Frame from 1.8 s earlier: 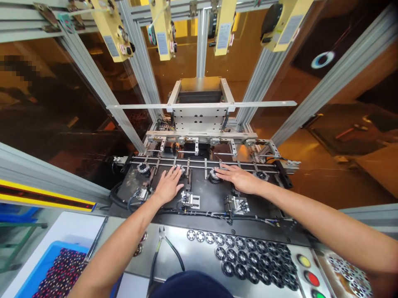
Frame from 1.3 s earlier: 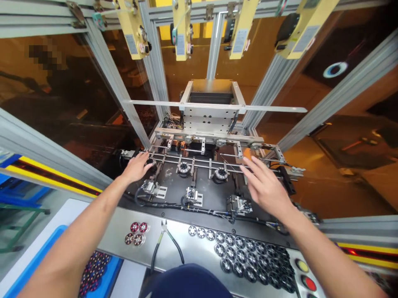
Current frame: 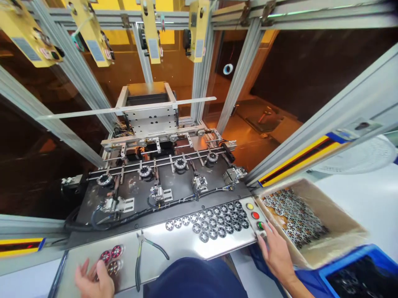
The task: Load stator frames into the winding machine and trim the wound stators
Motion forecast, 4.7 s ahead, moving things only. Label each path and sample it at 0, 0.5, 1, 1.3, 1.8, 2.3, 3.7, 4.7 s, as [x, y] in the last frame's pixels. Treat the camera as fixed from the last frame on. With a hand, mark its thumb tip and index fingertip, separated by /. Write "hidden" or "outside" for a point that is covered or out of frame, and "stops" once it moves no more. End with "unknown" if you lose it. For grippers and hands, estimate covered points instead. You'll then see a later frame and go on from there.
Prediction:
left hand: [104, 259]/[78, 262] [106, 258]/[91, 255] [108, 258]/[94, 255] [109, 257]/[95, 255] [119, 254]/[90, 257] [119, 254]/[92, 254] [120, 251]/[91, 253] [121, 250]/[90, 253]
right hand: [258, 238]/[262, 224] [253, 224]/[254, 212] stops

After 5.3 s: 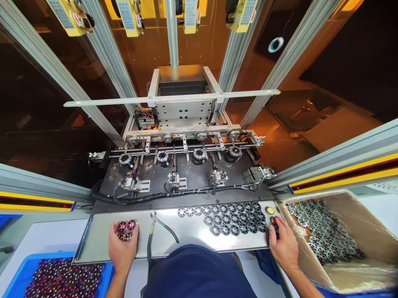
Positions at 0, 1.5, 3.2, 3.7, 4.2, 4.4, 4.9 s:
left hand: [137, 225]/[112, 221] [136, 225]/[113, 221] [135, 227]/[113, 222] [135, 227]/[113, 223] [136, 229]/[113, 224] [130, 237]/[103, 233] [91, 260]/[49, 266]
right hand: [270, 227]/[273, 218] [270, 228]/[273, 218] [270, 236]/[272, 223] unknown

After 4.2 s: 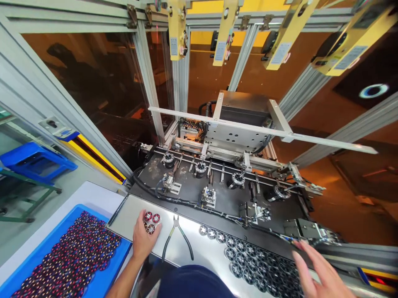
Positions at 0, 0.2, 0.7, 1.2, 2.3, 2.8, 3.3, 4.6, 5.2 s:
left hand: [159, 223]/[144, 209] [155, 228]/[137, 213] [126, 231]/[102, 220] [166, 170]/[166, 159] [173, 165]/[170, 155] [200, 179]/[202, 167] [200, 183]/[205, 169] [239, 195]/[242, 182] [229, 196]/[244, 182]
right hand: [285, 249]/[284, 231] [213, 195]/[208, 186] [167, 165]/[168, 161] [172, 153]/[174, 153] [200, 174]/[200, 171] [203, 165]/[205, 164] [202, 158]/[203, 158] [239, 171]/[241, 169] [239, 172]/[239, 172]

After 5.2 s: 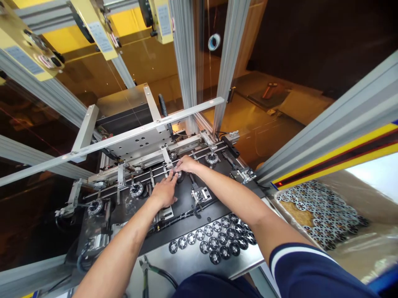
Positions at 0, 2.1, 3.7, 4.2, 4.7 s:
left hand: [174, 198]/[180, 174] [210, 177]/[216, 157] outside outside unknown
right hand: [172, 168]/[174, 166] [217, 146]/[218, 145] unknown

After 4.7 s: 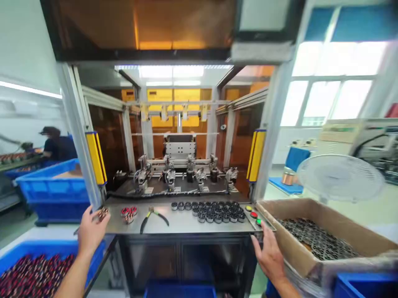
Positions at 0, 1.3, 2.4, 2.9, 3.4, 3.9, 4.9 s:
copper-wound stator: hidden outside outside [181, 297] outside outside outside
right hand: [254, 238]/[265, 223] outside outside outside outside outside outside

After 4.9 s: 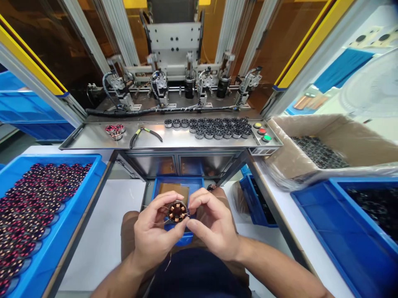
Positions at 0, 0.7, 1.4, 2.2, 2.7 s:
right hand: [188, 220]/[193, 216] [195, 205]/[197, 212] [194, 203]/[195, 209] [193, 207]/[195, 215] [196, 219]/[193, 214]

